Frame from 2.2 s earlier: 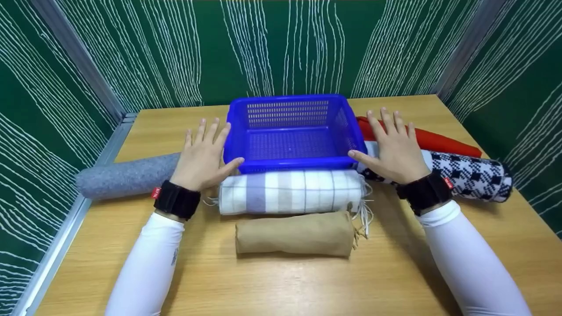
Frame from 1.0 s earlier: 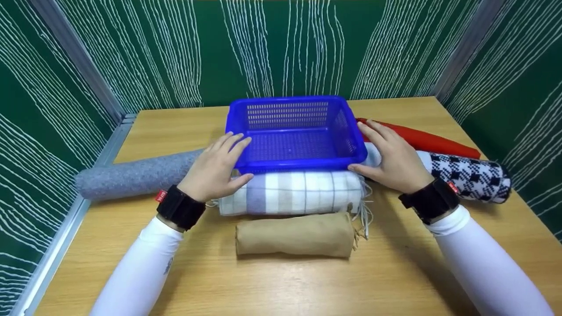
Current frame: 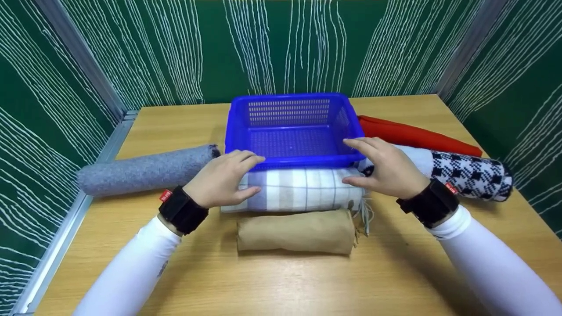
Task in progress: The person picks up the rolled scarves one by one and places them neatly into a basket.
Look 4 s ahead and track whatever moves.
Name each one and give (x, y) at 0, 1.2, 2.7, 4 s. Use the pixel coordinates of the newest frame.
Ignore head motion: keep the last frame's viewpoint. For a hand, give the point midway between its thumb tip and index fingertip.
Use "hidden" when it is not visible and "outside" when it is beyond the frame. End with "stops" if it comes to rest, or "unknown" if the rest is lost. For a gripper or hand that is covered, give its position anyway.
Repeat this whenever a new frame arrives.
left hand: (273, 173) (281, 201) (288, 228) (291, 234)
right hand: (355, 160) (344, 187) (330, 221) (324, 232)

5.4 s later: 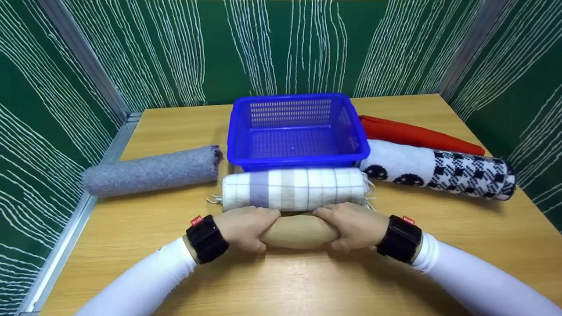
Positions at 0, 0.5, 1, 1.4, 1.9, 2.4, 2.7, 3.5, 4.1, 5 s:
rolled tan scarf: (299, 232) (298, 228) (298, 222) (298, 216) (299, 208) (302, 201) (303, 196) (303, 182) (305, 170) (306, 152)
left hand: (280, 235) (282, 231) (281, 225) (280, 219) (282, 213) (283, 205) (282, 199) (283, 185) (285, 173) (287, 156)
right hand: (332, 230) (334, 226) (335, 220) (336, 212) (337, 207) (338, 202) (339, 196) (339, 180) (342, 168) (343, 151)

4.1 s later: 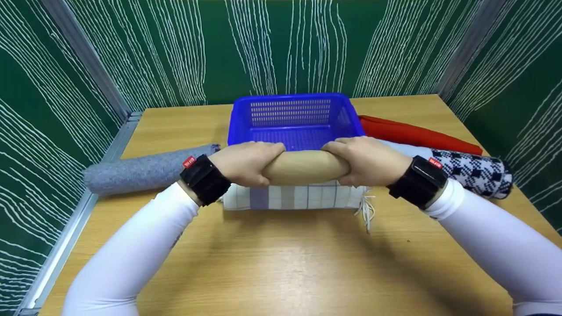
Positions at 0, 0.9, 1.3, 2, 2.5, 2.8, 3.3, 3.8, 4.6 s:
rolled tan scarf: (305, 168) (307, 150) (307, 143) (308, 134) (307, 131) (306, 132) (305, 135) (305, 136) (304, 140)
left hand: (286, 171) (287, 154) (288, 148) (288, 139) (288, 135) (288, 136) (289, 136) (289, 138) (286, 143)
right hand: (341, 167) (343, 149) (344, 142) (345, 133) (344, 131) (341, 132) (339, 136) (337, 136) (335, 140)

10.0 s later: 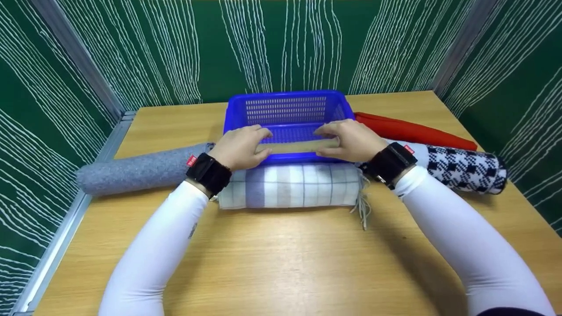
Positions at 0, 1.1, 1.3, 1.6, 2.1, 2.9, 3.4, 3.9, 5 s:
left hand: (283, 143) (286, 159) (284, 162) (282, 167) (279, 176) (278, 184) (277, 184) (274, 188) (267, 188)
right hand: (328, 143) (327, 151) (328, 152) (329, 156) (331, 165) (329, 179) (328, 182) (330, 183) (333, 183)

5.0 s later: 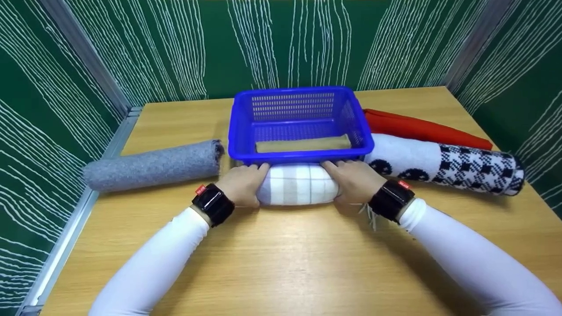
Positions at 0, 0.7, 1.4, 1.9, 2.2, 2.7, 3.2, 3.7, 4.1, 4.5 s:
rolled white plaid scarf: (298, 184) (297, 184) (298, 185) (300, 186) (301, 186) (303, 183) (306, 178) (306, 175) (306, 170) (307, 166)
left hand: (273, 187) (273, 186) (274, 188) (274, 188) (274, 188) (275, 185) (276, 182) (277, 177) (279, 171) (276, 168)
right hand: (341, 182) (342, 182) (343, 182) (346, 182) (346, 181) (351, 178) (353, 175) (356, 168) (355, 165) (354, 163)

